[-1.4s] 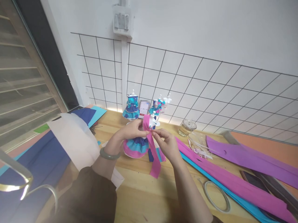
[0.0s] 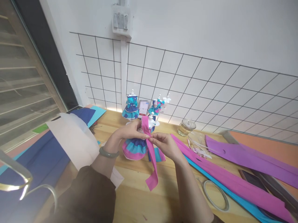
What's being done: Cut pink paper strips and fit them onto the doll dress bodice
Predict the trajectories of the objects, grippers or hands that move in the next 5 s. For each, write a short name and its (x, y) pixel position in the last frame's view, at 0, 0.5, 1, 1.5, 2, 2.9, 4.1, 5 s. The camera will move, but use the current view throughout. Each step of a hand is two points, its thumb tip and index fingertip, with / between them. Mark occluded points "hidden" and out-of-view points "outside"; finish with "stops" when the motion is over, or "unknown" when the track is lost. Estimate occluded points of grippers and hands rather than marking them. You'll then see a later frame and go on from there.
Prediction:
doll mannequin with tiered paper dress: (137, 145) (137, 144) (147, 148) (147, 146) (147, 146) (147, 145) (145, 146) (138, 147)
long pink paper strip: (151, 153) (150, 153) (158, 157) (158, 156) (157, 157) (159, 151) (159, 151) (153, 154)
left hand: (150, 138)/(152, 129) (150, 137)/(151, 128) (158, 139)/(160, 132) (155, 135)/(158, 122) (157, 124)/(158, 118) (155, 120)/(158, 116) (155, 130)/(157, 120) (149, 132)/(152, 125)
right hand: (150, 139)/(148, 141) (150, 138)/(150, 138) (153, 132)/(152, 127) (152, 133)/(151, 128) (151, 134)/(150, 130) (152, 134)/(151, 130) (157, 137)/(156, 129) (174, 186)/(172, 185)

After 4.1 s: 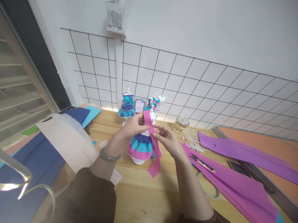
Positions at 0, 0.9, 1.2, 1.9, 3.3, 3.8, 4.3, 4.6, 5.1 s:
doll mannequin with tiered paper dress: (142, 143) (135, 144) (136, 144) (139, 150) (135, 159) (133, 158) (133, 158) (133, 158) (133, 153)
long pink paper strip: (156, 147) (151, 149) (151, 148) (154, 150) (154, 164) (154, 163) (154, 163) (153, 163) (152, 170)
black and yellow snips: (203, 163) (203, 163) (203, 163) (201, 162) (162, 153) (155, 151) (155, 150) (155, 150) (169, 159)
left hand: (151, 127)/(153, 118) (146, 129)/(148, 123) (146, 129)/(148, 122) (149, 132)/(153, 125) (154, 144)/(160, 136) (153, 143)/(159, 135) (152, 143)/(158, 135) (152, 142)/(157, 135) (149, 136)/(155, 128)
right hand: (154, 133)/(152, 126) (170, 179)/(169, 179) (202, 180)/(201, 178) (205, 168)/(199, 164) (167, 151)/(167, 161) (161, 148)/(161, 158) (159, 148)/(161, 157) (159, 148)/(162, 158) (172, 159)/(171, 165)

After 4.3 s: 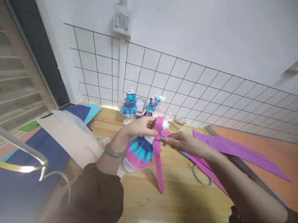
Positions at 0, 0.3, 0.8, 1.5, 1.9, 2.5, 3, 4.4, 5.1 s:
doll mannequin with tiered paper dress: (142, 149) (141, 150) (140, 145) (143, 144) (147, 144) (160, 151) (165, 144) (163, 140) (164, 143)
long pink paper strip: (157, 155) (156, 155) (156, 162) (157, 161) (164, 159) (196, 148) (207, 150) (207, 151) (204, 158)
short pink paper strip: hidden hidden (154, 122) (155, 123) (157, 123) (174, 129) (184, 139) (182, 143) (181, 141)
black and yellow snips: (162, 141) (162, 141) (171, 151) (165, 158) (171, 160) (185, 167) stops
left hand: (159, 135)/(163, 129) (158, 135)/(162, 129) (155, 130)/(160, 123) (157, 131)/(161, 122) (159, 132)/(162, 123) (176, 138)/(170, 115) (179, 145)/(182, 119) (174, 146)/(176, 147) (178, 146)/(177, 146)
right hand: (165, 139)/(166, 149) (164, 139)/(167, 149) (174, 151)/(172, 157) (164, 157)/(159, 155) (164, 160)/(163, 163) (193, 128)/(194, 127) (199, 131)/(198, 126) (206, 151)/(202, 149) (205, 160)/(204, 163)

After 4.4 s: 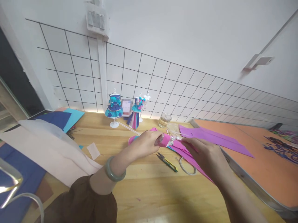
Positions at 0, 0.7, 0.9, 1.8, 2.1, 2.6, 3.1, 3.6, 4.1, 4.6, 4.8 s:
doll mannequin with tiered paper dress: (148, 139) (148, 142) (148, 142) (147, 152) (147, 151) (146, 151) (145, 150) (146, 150) (146, 151) (150, 152) (150, 152)
long pink paper strip: (186, 144) (183, 151) (181, 151) (163, 131) (156, 135) (155, 136) (156, 131) (158, 131) (160, 131) (161, 138) (162, 138)
short pink paper strip: (165, 140) (164, 138) (164, 138) (158, 126) (156, 124) (155, 125) (154, 124) (155, 124) (156, 125) (163, 128) (164, 127)
left hand: (158, 144)/(160, 144) (161, 143)/(160, 143) (161, 143)/(162, 142) (157, 138)/(159, 134) (155, 137)/(158, 132) (155, 138)/(156, 133) (155, 141)/(152, 134) (155, 140)/(155, 133) (157, 139)/(157, 134) (154, 141)/(159, 135) (154, 137)/(156, 139)
right hand: (185, 144)/(182, 143) (183, 152)/(183, 156) (181, 155)/(181, 159) (156, 141)/(154, 139) (160, 139)/(152, 135) (158, 140)/(151, 135) (156, 143)/(151, 133) (168, 135)/(168, 131) (154, 138)/(155, 130) (161, 137)/(158, 130) (162, 137)/(159, 131)

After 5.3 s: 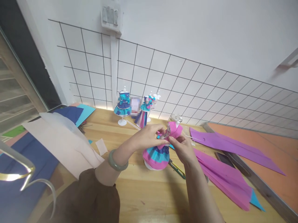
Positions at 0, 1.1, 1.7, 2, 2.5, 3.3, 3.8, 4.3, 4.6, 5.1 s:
doll mannequin with tiered paper dress: (158, 153) (156, 151) (156, 150) (155, 149) (153, 148) (154, 148) (154, 149) stops
long pink paper strip: (174, 135) (172, 132) (168, 129) (165, 126) (165, 127) (164, 132) stops
short pink paper strip: (172, 126) (168, 126) (164, 122) (161, 120) (163, 119) (166, 121) stops
left hand: (169, 142)/(166, 136) (164, 137)/(161, 139) (166, 134)/(160, 134) (162, 132)/(158, 131) (162, 134)/(160, 129) (163, 130)/(163, 128) (162, 134)/(162, 129) (164, 134)/(162, 127) (165, 136)/(163, 128) (166, 135)/(160, 132)
right hand: (169, 137)/(168, 133) (166, 138)/(165, 132) (162, 136)/(163, 127) (164, 135)/(166, 128) (166, 134)/(165, 135) (167, 133)/(167, 134) (168, 133)/(165, 132) (168, 134)/(166, 135) (169, 133)/(168, 134) (168, 133)/(167, 137)

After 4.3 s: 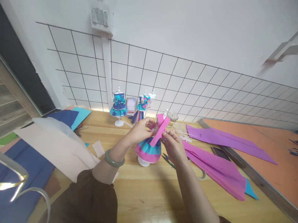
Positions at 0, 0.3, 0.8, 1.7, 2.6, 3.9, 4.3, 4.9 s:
short pink paper strip: (160, 119) (161, 119) (161, 119) (160, 120) (159, 120) (163, 122) (160, 122) (153, 120)
left hand: (159, 132)/(157, 126) (160, 135)/(158, 127) (161, 134)/(156, 131) (161, 134)/(156, 136) (158, 133)/(155, 136) (157, 139)/(159, 133) (162, 134)/(163, 129) (158, 132)/(157, 127)
right hand: (163, 132)/(161, 133) (164, 131)/(163, 132) (163, 132)/(162, 135) (162, 133)/(162, 136) (161, 132)/(162, 134) (161, 133)/(159, 130) (157, 135)/(156, 130) (158, 135)/(161, 129)

